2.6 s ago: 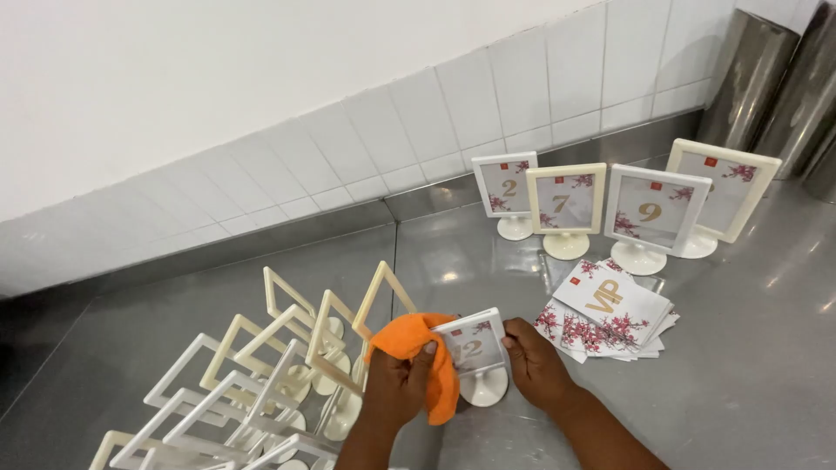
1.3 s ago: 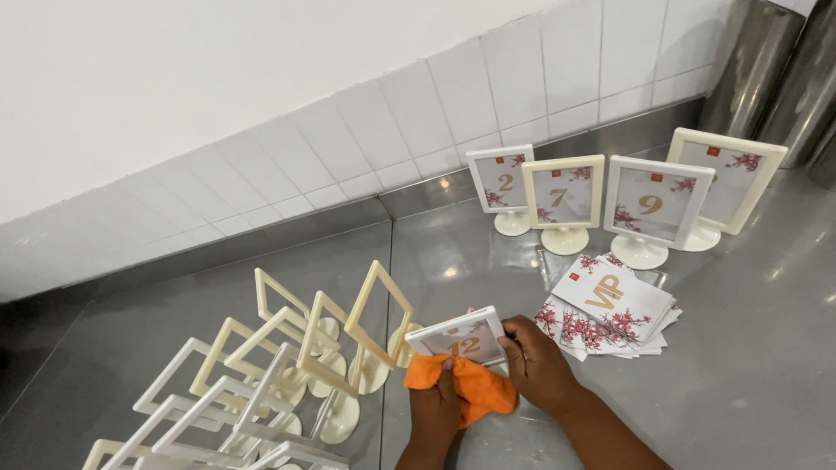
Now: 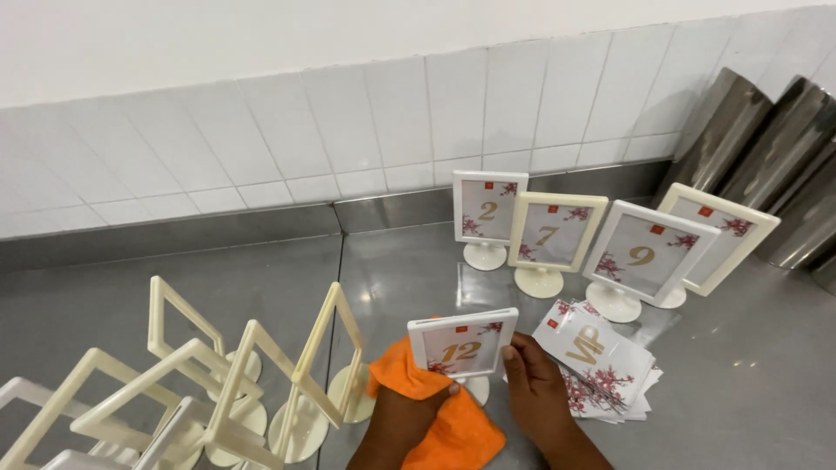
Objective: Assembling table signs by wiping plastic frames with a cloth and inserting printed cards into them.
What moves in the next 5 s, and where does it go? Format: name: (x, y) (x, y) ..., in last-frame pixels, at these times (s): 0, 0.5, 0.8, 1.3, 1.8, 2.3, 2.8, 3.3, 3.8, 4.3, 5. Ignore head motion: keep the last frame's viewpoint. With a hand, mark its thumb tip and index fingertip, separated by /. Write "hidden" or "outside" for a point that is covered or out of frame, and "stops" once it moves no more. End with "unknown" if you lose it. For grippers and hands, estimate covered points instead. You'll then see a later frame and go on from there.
white sign frame with number 12 card: (462, 350) (468, 343) (470, 343) (476, 344) (474, 343) (474, 345) (477, 344) stops
orange cloth: (438, 407) (436, 398) (436, 398) (435, 401) (430, 403) (432, 404) (433, 404) (434, 403) (435, 405) (408, 370) (438, 390)
left hand: (458, 385)/(446, 337) (459, 377)/(444, 344) (460, 376)/(452, 348) (464, 383)/(453, 346) (444, 378)/(450, 360) (451, 373)/(456, 354) (472, 389)/(459, 356) (446, 373)/(445, 353) (478, 390)/(467, 367) (409, 383)/(414, 345) (445, 365)/(433, 338)

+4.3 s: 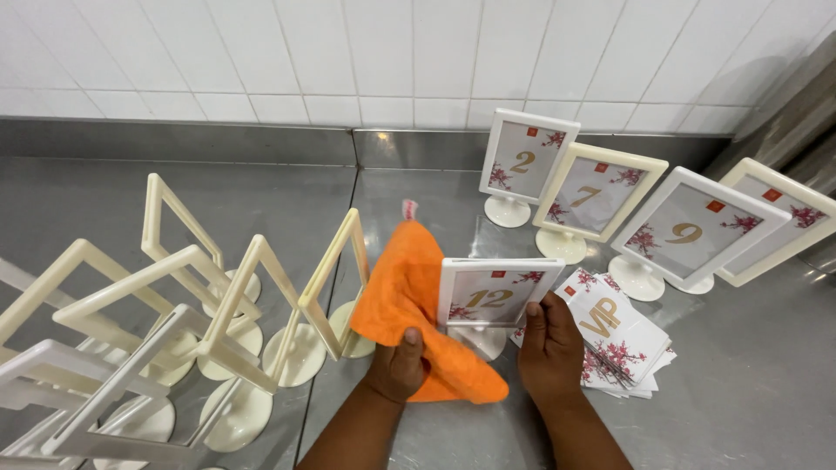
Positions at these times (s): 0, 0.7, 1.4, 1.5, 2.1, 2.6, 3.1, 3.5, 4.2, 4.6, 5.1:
white sign frame with number 12 card: (494, 300) (490, 298) (489, 293) (490, 293) (485, 291) (477, 289) (483, 282) (488, 279) (482, 289) (488, 299) (485, 314)
orange cloth: (415, 317) (440, 342) (436, 334) (436, 334) (450, 388) outside outside outside (458, 422) (414, 388) (414, 352)
left hand: (416, 331)/(424, 294) (453, 319)/(441, 290) (447, 310)/(432, 295) (446, 316)/(424, 299) (463, 414)/(520, 390) unknown
right hand: (534, 306)/(524, 304) (531, 307)/(520, 298) (529, 305)/(517, 299) (530, 304)/(519, 296) (531, 301)/(517, 302) (524, 299)/(514, 282) (526, 303)/(520, 286) (531, 300)/(526, 280) (520, 303)/(513, 288) (540, 305)/(526, 287) (536, 316)/(518, 299)

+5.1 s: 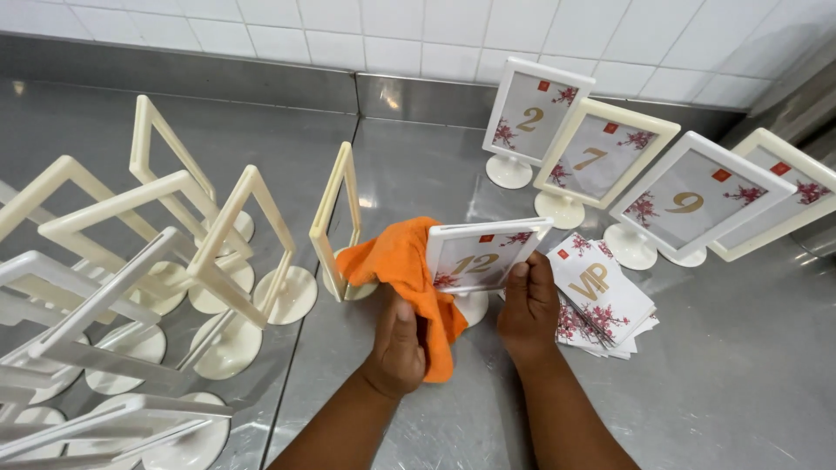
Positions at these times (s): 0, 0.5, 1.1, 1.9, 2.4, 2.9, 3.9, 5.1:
white sign frame with number 12 card: (481, 264) (479, 263) (486, 258) (476, 266) (484, 257) (463, 269) (491, 245) (491, 268)
orange cloth: (410, 285) (425, 322) (427, 324) (409, 286) (423, 304) (407, 277) (428, 301) (422, 315)
left hand: (414, 286)/(448, 261) (438, 285)/(443, 282) (441, 286)/(428, 298) (428, 307)/(446, 298) (440, 280)/(415, 295) (424, 277)/(417, 268) (448, 288)/(427, 302) (477, 362)/(460, 333)
right hand: (531, 267)/(514, 250) (533, 266)/(517, 249) (535, 264)/(520, 248) (519, 266)/(504, 257) (535, 264)/(519, 249) (513, 268)/(497, 253) (536, 262)/(530, 255) (530, 263)/(521, 263)

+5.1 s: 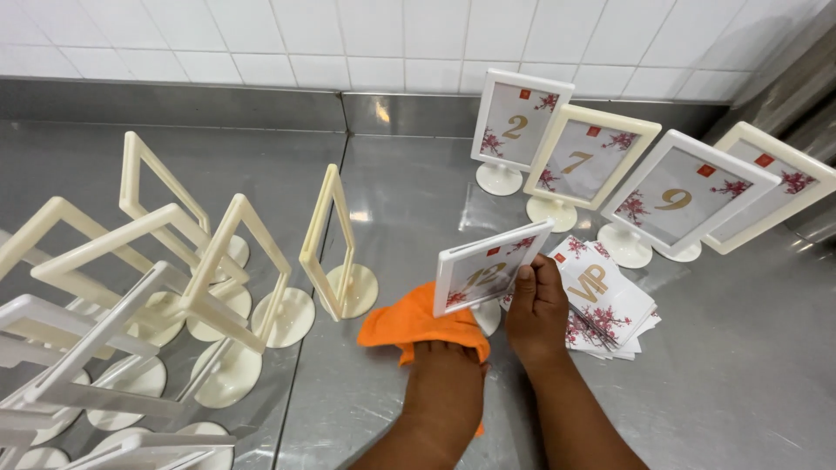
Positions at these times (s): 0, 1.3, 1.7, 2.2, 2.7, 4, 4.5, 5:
white sign frame with number 12 card: (489, 275) (516, 248) (517, 247) (513, 247) (505, 240) (471, 265) (466, 261) (473, 264)
orange cloth: (423, 326) (437, 317) (437, 312) (443, 313) (448, 310) (481, 406) (519, 422) (565, 442)
left hand: (482, 371)/(463, 342) (458, 338)/(454, 341) (443, 329)/(459, 328) (444, 328)/(458, 324) (507, 381)/(483, 346) (482, 407)/(483, 406) unknown
right hand: (527, 269)/(518, 269) (558, 259)/(538, 259) (557, 260)/(540, 258) (555, 260)/(542, 259) (545, 263)/(538, 262) (520, 268)/(509, 260) (510, 270)/(501, 263) (517, 271)/(508, 264)

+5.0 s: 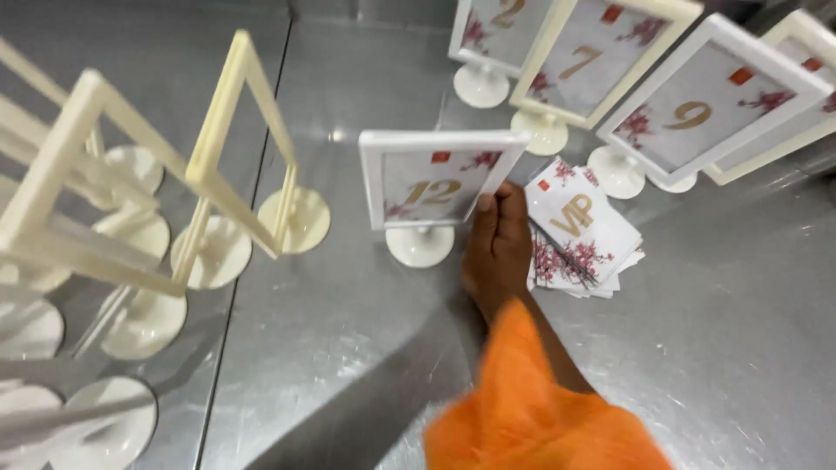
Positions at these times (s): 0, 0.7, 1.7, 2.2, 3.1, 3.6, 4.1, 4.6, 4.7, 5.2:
white sign frame with number 12 card: (436, 189) (421, 194) (414, 198) (427, 208) (424, 214) (412, 228) (370, 304) (375, 285) (371, 259) (392, 241)
orange cloth: (536, 411) (428, 395) (488, 291) (494, 306) (476, 312) (487, 325) (476, 303) (462, 289) (470, 303) (484, 307)
left hand: (741, 298)/(712, 393) (387, 258)/(343, 293) (374, 215)/(390, 214) (380, 219)/(394, 222) (371, 217)/(392, 210) (369, 225)/(394, 199) (333, 239)/(369, 270) (374, 229)/(372, 260) (354, 220)/(357, 253) (350, 214)/(376, 222)
right hand: (491, 199)/(482, 190) (541, 206)/(518, 184) (432, 281)/(442, 250) (453, 278)/(467, 291) (428, 326)/(410, 285) (482, 297)/(444, 277) (458, 317)/(418, 304) (450, 304)/(413, 288) (449, 328)/(414, 320) (472, 257)/(463, 255)

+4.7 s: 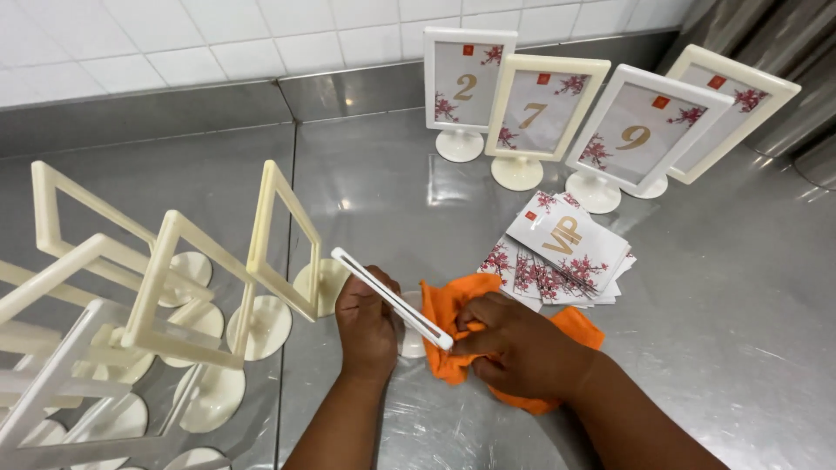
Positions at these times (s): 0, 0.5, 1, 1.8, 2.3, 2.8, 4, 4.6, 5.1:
white sign frame with number 12 card: (397, 305) (411, 288) (467, 281) (441, 276) (449, 274) (432, 275) (431, 261) (443, 261) (423, 256)
orange cloth: (490, 332) (503, 333) (525, 247) (480, 293) (491, 283) (541, 237) (542, 178) (477, 282) (474, 292)
left hand: (377, 277)/(384, 304) (373, 273)/(395, 275) (431, 288)/(447, 289) (408, 281)/(419, 289) (414, 282)/(429, 283) (404, 282)/(422, 279) (412, 286)/(434, 277) (422, 287)/(428, 270) (393, 270)/(413, 264)
right hand: (476, 358)/(443, 355) (483, 290)/(475, 290) (530, 280)/(523, 241) (478, 293)/(478, 300) (484, 292)/(474, 274) (569, 246)/(557, 223) (546, 197)/(559, 202) (516, 259)/(501, 244) (469, 288)/(485, 248)

